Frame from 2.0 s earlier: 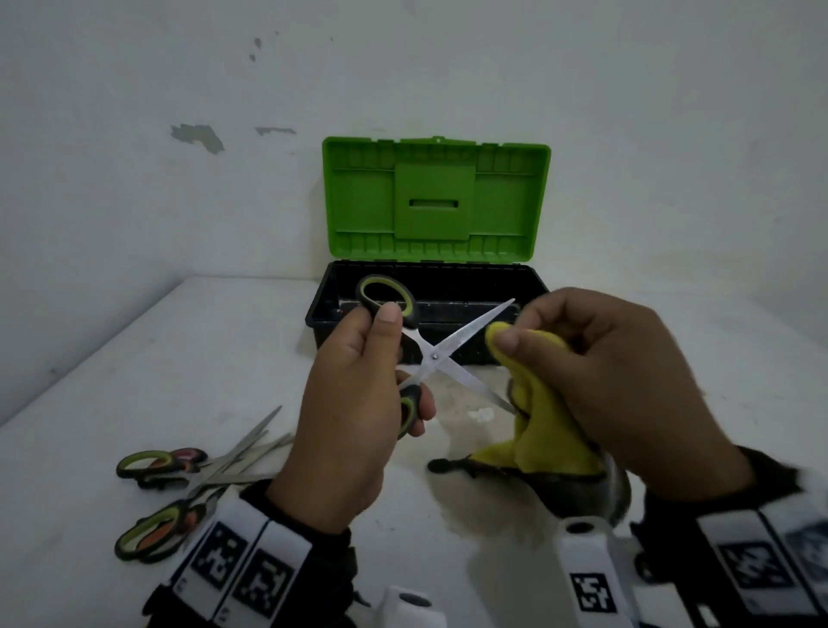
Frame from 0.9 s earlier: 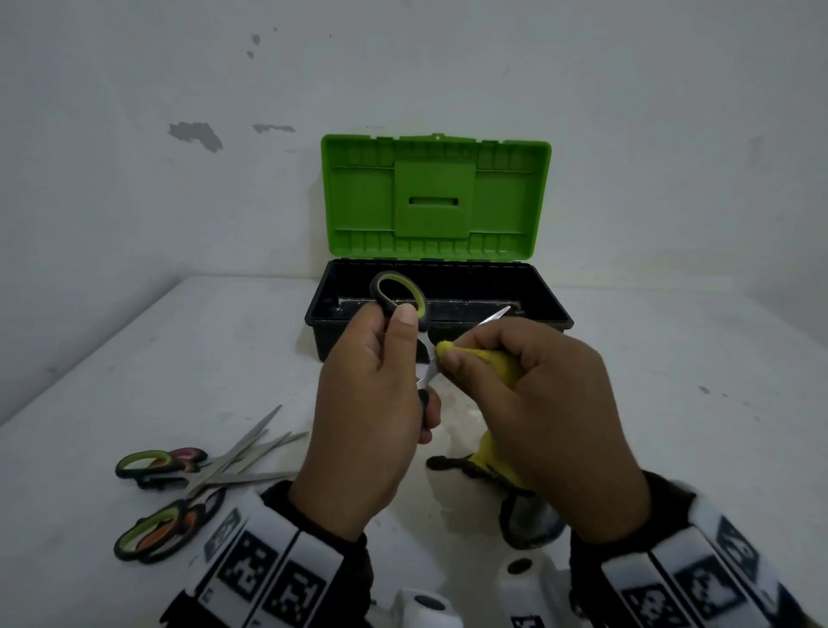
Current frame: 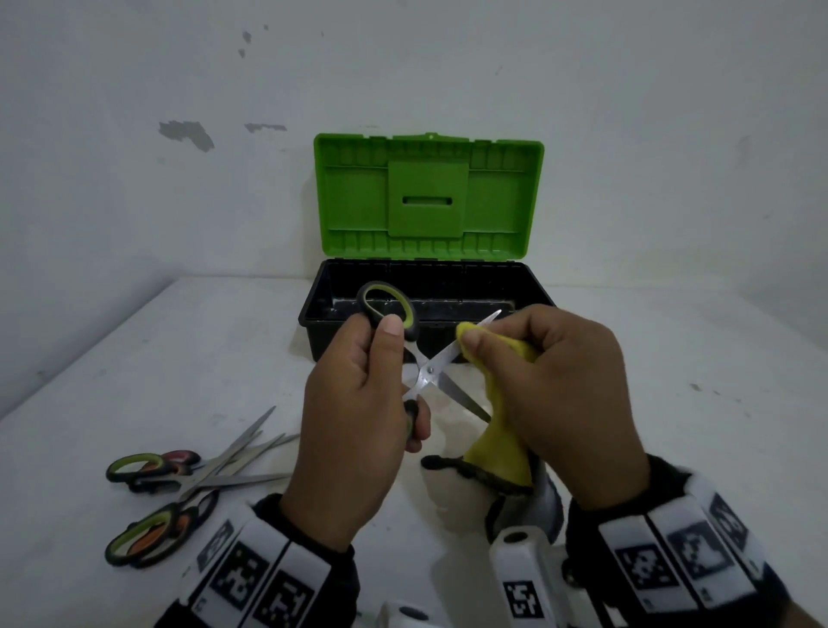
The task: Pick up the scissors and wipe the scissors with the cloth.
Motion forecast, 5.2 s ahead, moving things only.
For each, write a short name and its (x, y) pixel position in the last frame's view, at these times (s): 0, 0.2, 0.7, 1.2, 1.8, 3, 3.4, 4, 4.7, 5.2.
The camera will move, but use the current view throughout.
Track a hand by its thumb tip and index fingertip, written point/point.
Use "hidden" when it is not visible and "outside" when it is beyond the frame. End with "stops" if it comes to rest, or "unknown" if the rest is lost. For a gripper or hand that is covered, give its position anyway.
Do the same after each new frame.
green and black scissors: (427, 372) (427, 371) (429, 372) (427, 375) (436, 370) (438, 375) (410, 374) (418, 378) stops
yellow and grey cloth: (505, 443) (500, 450) (520, 435) (522, 434) (502, 454) (494, 453) (526, 431) (513, 448) (513, 461) (522, 443)
left hand: (395, 317)/(406, 363) (388, 317)/(402, 357) (395, 320)/(400, 363) (390, 320)/(398, 364) (416, 320)/(421, 365) (429, 342)/(429, 369) (378, 322)/(397, 355) (386, 327)/(394, 373) (385, 332)/(396, 370) (391, 329)/(398, 365)
right hand: (464, 334)/(472, 345) (458, 346)/(469, 362) (485, 322)/(493, 337) (494, 315)/(502, 333) (448, 341)/(469, 355) (470, 326)/(486, 348) (517, 312)/(522, 332) (466, 340)/(495, 364) (475, 344)/(501, 369) (495, 319)/(515, 347)

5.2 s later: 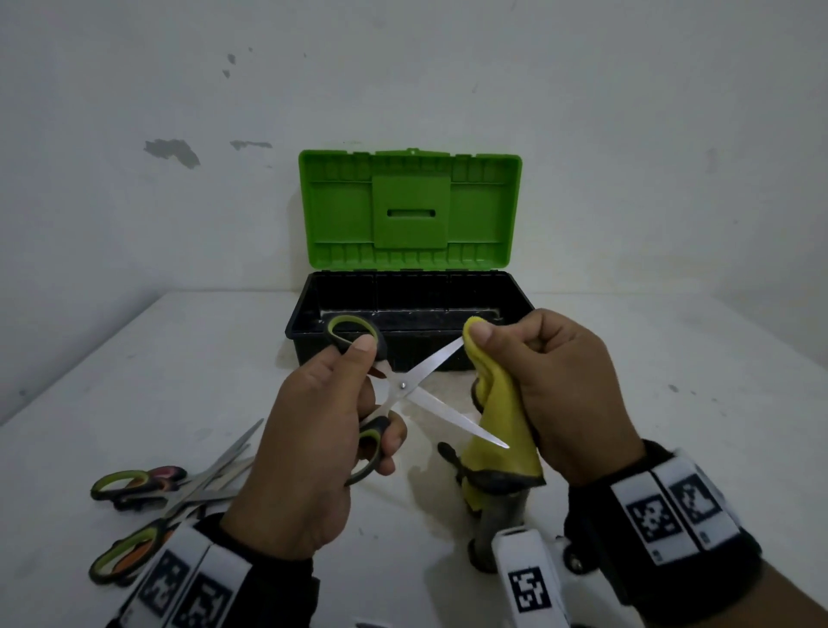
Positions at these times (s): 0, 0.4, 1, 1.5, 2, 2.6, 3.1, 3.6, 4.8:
green and black scissors: (402, 386) (404, 393) (425, 426) (416, 434) (431, 438) (409, 400) (414, 389) (416, 390) (399, 349)
yellow and grey cloth: (501, 447) (506, 441) (460, 431) (464, 453) (478, 478) (520, 444) (457, 463) (459, 462) (539, 459)
left hand: (372, 340)/(380, 374) (376, 345)/(387, 384) (418, 371)/(423, 409) (430, 370)/(433, 403) (432, 377)/(430, 413) (383, 347)/(400, 388) (386, 343)/(402, 384) (379, 344)/(395, 390) (354, 323)/(382, 351)
right hand: (472, 328)/(494, 354) (496, 319)/(513, 347) (464, 359)/(483, 371) (446, 434)/(440, 395) (447, 439)/(446, 436) (530, 357)/(519, 379) (426, 403)/(446, 391) (431, 398)/(454, 396) (503, 374)/(517, 383)

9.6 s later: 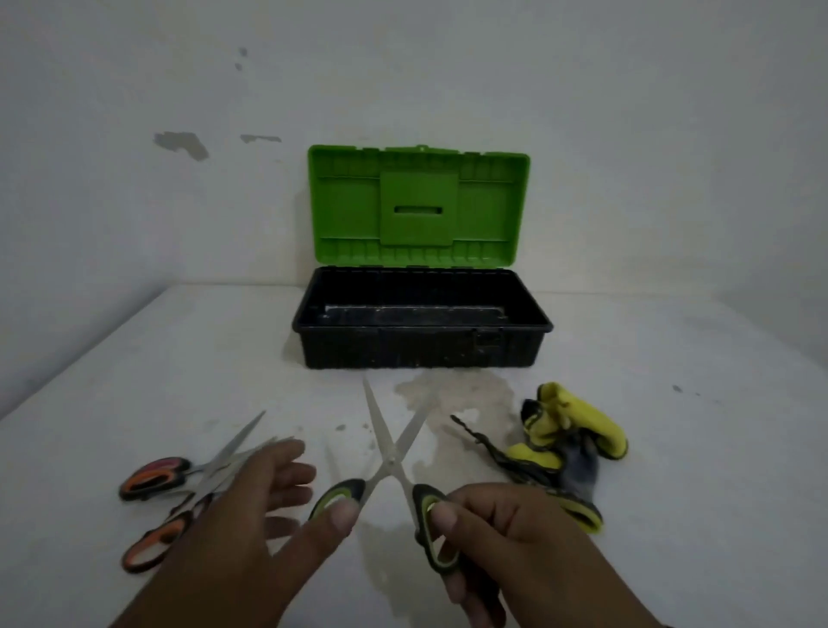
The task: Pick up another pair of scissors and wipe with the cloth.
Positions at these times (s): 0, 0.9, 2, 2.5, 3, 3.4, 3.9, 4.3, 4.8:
yellow and grey cloth: (563, 451) (552, 452) (537, 480) (506, 486) (505, 485) (507, 469) (512, 468) (523, 467) (522, 472)
green and black scissors: hidden (486, 431) (451, 411) (448, 419) (455, 423) stops

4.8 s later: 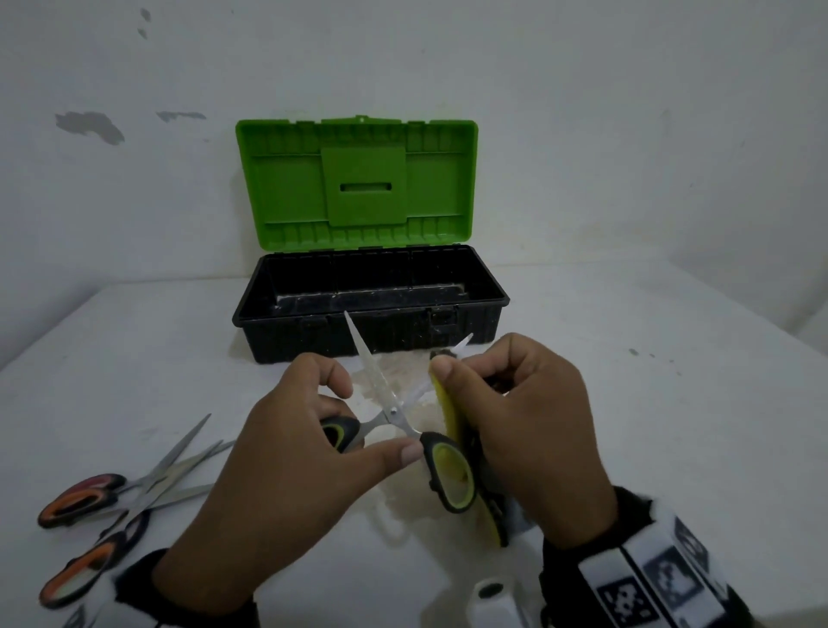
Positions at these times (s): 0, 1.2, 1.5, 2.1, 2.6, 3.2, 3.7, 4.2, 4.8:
yellow and grey cloth: (476, 453) (469, 448) (470, 447) (479, 447) (495, 453) (503, 471) (509, 443) (504, 457) (515, 451)
green and black scissors: (392, 412) (394, 409) (393, 407) (394, 406) (395, 395) (408, 407) (412, 411) (410, 412) (383, 405)
left hand: (430, 454)/(360, 390) (432, 437)/(365, 390) (433, 433)/(366, 379) (433, 443)/(356, 387) (427, 429)/(357, 381) (440, 444)/(370, 407) (453, 450)/(373, 412) (446, 454)/(360, 416) (366, 434)/(361, 419)
right hand: (441, 359)/(463, 378) (430, 353)/(451, 374) (431, 351)/(451, 376) (442, 343)/(464, 372) (447, 367)/(472, 379) (439, 378)/(466, 392) (477, 342)/(502, 366) (462, 363)/(485, 388) (535, 337)/(548, 363)

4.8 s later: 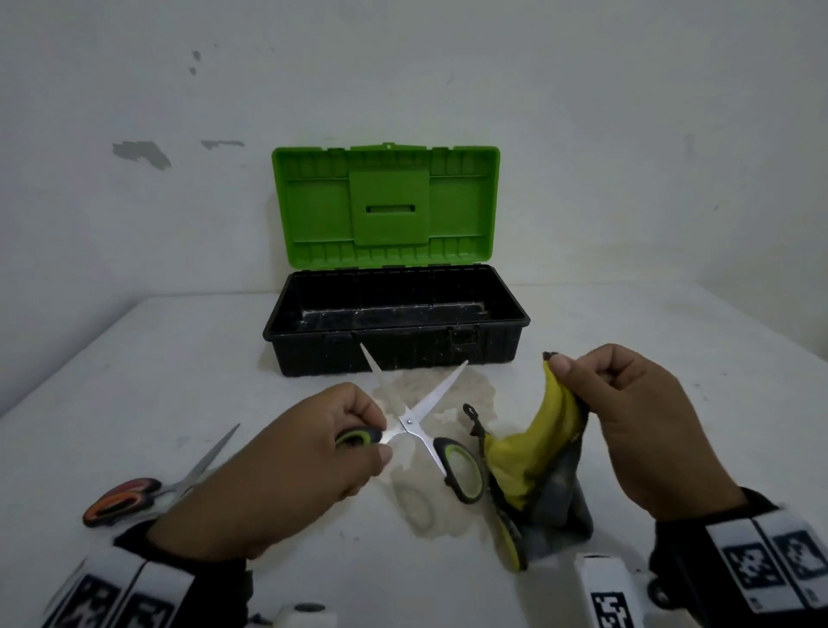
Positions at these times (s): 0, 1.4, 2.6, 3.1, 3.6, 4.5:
yellow and grey cloth: (537, 473) (461, 480) (455, 476) (455, 454) (470, 446) (423, 441)
green and black scissors: (408, 422) (404, 424) (401, 432) (401, 437) (400, 437) (392, 416)
left hand: (391, 449)/(386, 434) (362, 368)/(390, 389) (354, 372)/(377, 397) (354, 377)/(380, 402) (356, 373)/(376, 403) (370, 363)/(380, 378)
right hand: (557, 360)/(570, 386) (415, 430)/(413, 422) (424, 394)/(446, 413) (436, 383)/(455, 406) (458, 358)/(480, 387) (400, 402)/(421, 418)

